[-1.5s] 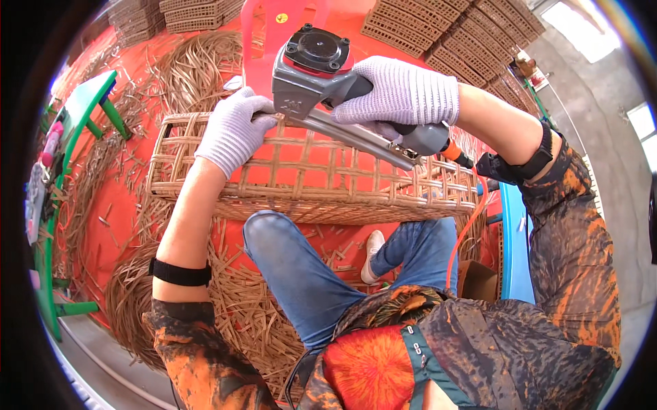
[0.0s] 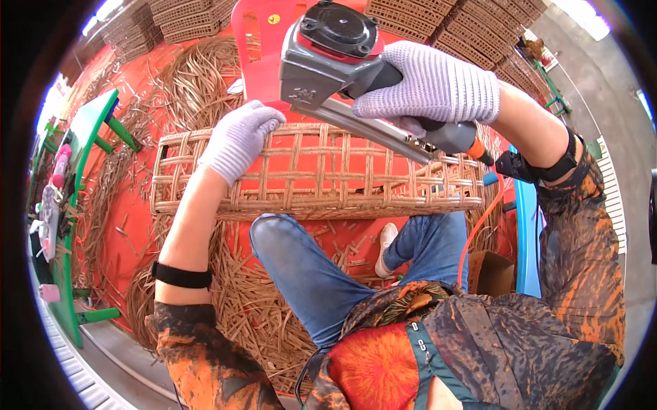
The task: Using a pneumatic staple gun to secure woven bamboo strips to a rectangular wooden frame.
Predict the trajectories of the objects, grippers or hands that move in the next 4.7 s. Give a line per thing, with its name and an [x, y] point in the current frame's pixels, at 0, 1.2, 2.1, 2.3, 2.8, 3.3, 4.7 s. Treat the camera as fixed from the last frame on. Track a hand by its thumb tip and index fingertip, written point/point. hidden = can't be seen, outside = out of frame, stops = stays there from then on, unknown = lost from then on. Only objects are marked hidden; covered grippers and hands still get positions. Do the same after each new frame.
grey pneumatic staple gun: [359, 80] [333, 95] [333, 92] [327, 90] [322, 90] [350, 80] [300, 156]
rectangular woven bamboo frame: [316, 172] [318, 174] [319, 174] [318, 174] [318, 175] [324, 170] [305, 192]
left hand: [273, 123]/[275, 114] [276, 125]/[275, 111] [271, 128]/[267, 114] [269, 127]/[264, 120] [268, 124]/[265, 116] [261, 131]/[262, 116] [219, 189]/[219, 174]
right hand: [353, 110]/[367, 107] [331, 121]/[353, 123] [331, 117]/[345, 116] [324, 114]/[350, 119] [312, 111]/[347, 114] [341, 96]/[370, 106] [306, 187]/[336, 187]

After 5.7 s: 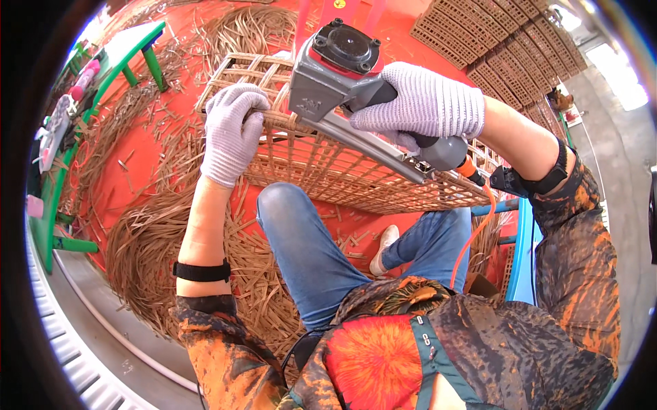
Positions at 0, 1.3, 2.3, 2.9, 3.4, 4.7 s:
grey pneumatic staple gun: [359, 98] [449, 129] [447, 135] [442, 134] [437, 128] [456, 204]
rectangular woven bamboo frame: [337, 152] [359, 141] [356, 144] [356, 145] [357, 144] [365, 140]
left hand: [254, 114]/[260, 105] [305, 135]/[316, 99] [352, 146]/[357, 133] [349, 150]/[353, 126] [348, 146]/[353, 124] [354, 141]/[365, 118]
right hand: [352, 128]/[374, 132] [446, 156]/[444, 149] [443, 158]/[448, 161] [439, 158]/[440, 153] [434, 153]/[440, 158] [459, 220]/[462, 180]

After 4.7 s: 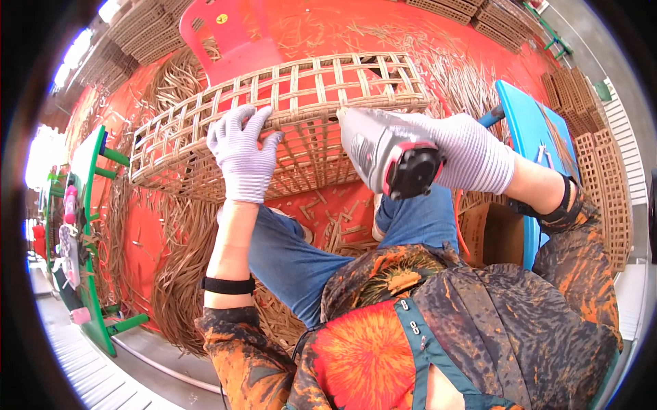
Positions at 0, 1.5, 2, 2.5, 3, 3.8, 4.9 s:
grey pneumatic staple gun: [395, 152] [441, 87] [446, 88] [445, 84] [440, 82] [435, 78] [451, 107]
rectangular woven bamboo frame: [281, 129] [287, 129] [290, 128] [288, 127] [288, 131] [286, 130] [280, 107]
left hand: [274, 136]/[266, 111] [343, 121]/[340, 104] [353, 121]/[353, 107] [357, 123]/[357, 108] [352, 127]/[353, 112] [351, 122]/[352, 102] [286, 77]/[282, 57]
right hand: [412, 167]/[386, 119] [439, 116]/[442, 95] [444, 115]/[445, 99] [450, 112]/[450, 90] [451, 112]/[437, 95] [444, 109]/[445, 102] [445, 146]/[445, 110]

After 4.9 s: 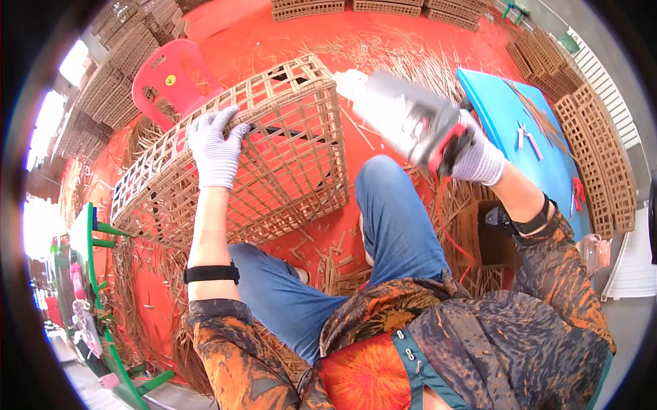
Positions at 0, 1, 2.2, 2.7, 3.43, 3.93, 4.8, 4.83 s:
grey pneumatic staple gun: [411, 121] [347, 126] [327, 120] [325, 119] [323, 121] [325, 121] [347, 117] [343, 117]
rectangular woven bamboo frame: [244, 159] [234, 142] [231, 144] [231, 146] stops
left hand: [243, 127]/[233, 109] [269, 99]/[265, 79] [260, 101]/[263, 86] [259, 101]/[264, 86] [263, 99]/[267, 85] [263, 97]/[268, 84] [242, 119]/[237, 91] [239, 120]/[234, 92]
right hand: [414, 165]/[405, 126] [361, 152]/[353, 106] [346, 128]/[324, 97] [342, 126]/[311, 94] [339, 125]/[311, 97] [347, 127]/[331, 105] [370, 149]/[345, 89] [365, 146]/[341, 90]

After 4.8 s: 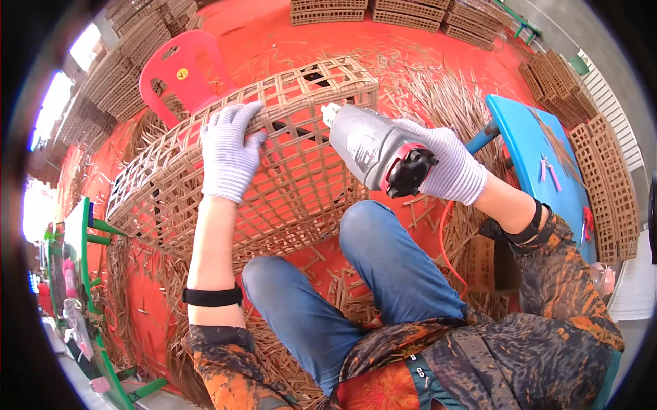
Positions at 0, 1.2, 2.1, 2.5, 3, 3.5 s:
grey pneumatic staple gun: [378, 150] [332, 171] [306, 177] [314, 173] [313, 168] [310, 169]
left hand: [262, 134]/[260, 104] [248, 136]/[239, 118] [240, 140]/[232, 121] [244, 140]/[238, 119] [251, 139]/[242, 120] [250, 137]/[241, 121]
right hand: [394, 179]/[380, 123] [350, 196]/[321, 135] [334, 183]/[304, 150] [341, 180]/[311, 149] [341, 173]/[306, 143] [337, 176]/[306, 143]

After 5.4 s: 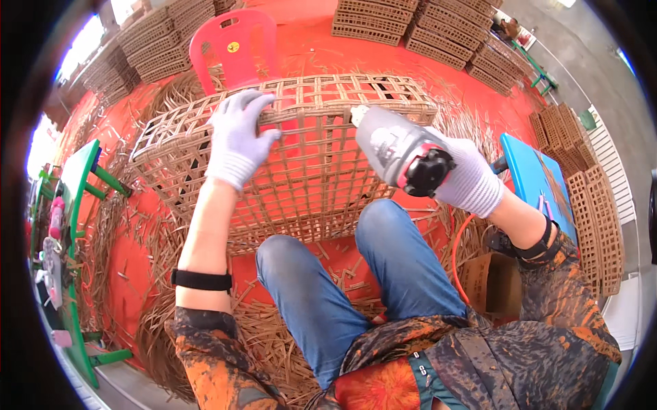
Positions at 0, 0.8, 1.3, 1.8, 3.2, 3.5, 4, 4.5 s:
grey pneumatic staple gun: [400, 152] [332, 172] [315, 185] [300, 180] [270, 177] [273, 180] [286, 190] [305, 202]
rectangular woven bamboo frame: [287, 156] [275, 162] [273, 163] [276, 158] [270, 155] stops
left hand: [269, 133]/[266, 100] [227, 140]/[226, 117] [231, 139]/[233, 116] [231, 135]/[235, 116] [229, 138]/[226, 116] [233, 138]/[227, 116] [236, 135]/[229, 114] [241, 125]/[238, 107]
right hand: [407, 178]/[405, 133] [352, 196]/[327, 145] [337, 203]/[306, 150] [323, 194]/[303, 153] [293, 191]/[276, 148] [300, 201]/[278, 153] [310, 211]/[292, 167] [324, 224]/[309, 175]

